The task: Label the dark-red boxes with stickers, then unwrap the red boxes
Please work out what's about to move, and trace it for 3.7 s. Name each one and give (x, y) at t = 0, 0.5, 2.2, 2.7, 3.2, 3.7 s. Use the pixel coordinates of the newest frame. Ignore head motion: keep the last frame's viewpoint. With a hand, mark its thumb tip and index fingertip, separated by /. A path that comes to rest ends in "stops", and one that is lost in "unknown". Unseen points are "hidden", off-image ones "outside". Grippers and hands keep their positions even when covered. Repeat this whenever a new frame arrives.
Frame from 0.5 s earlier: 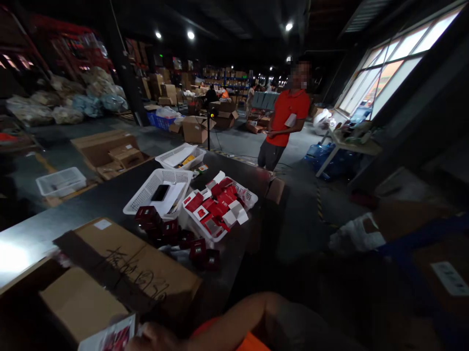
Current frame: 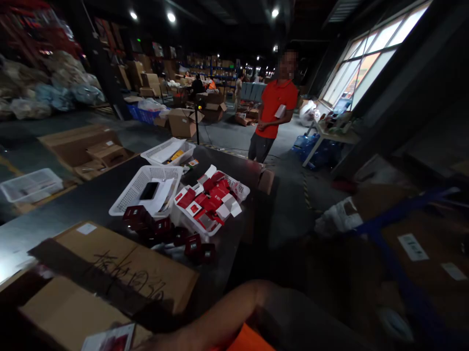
red carton with white flaps: hidden (146, 319) (152, 238) (139, 296) outside outside
dark-red box: hidden hidden (177, 262) (185, 214) (155, 217) (148, 244)
clear plastic wrap: hidden outside (116, 270) (107, 348) outside outside

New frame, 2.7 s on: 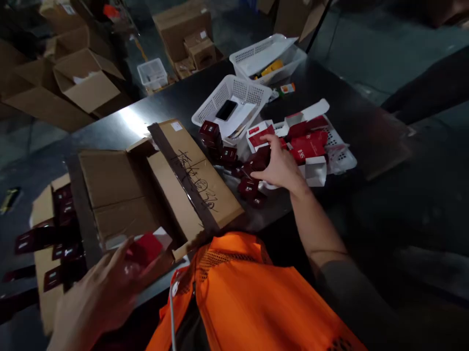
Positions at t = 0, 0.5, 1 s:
red carton with white flaps: (200, 209) (184, 239) (171, 263)
dark-red box: (259, 161) (228, 148) (215, 167)
clear plastic wrap: (177, 229) (169, 259) (163, 282)
right hand: (251, 175)/(259, 144) (232, 162)/(231, 137) (220, 179)/(218, 161)

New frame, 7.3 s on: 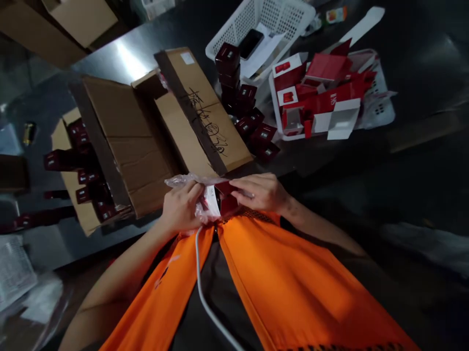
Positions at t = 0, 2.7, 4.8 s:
crumpled clear plastic wrap: (192, 193) hidden (190, 217)
right hand: (233, 191)/(228, 185) (266, 164)/(282, 150) unknown

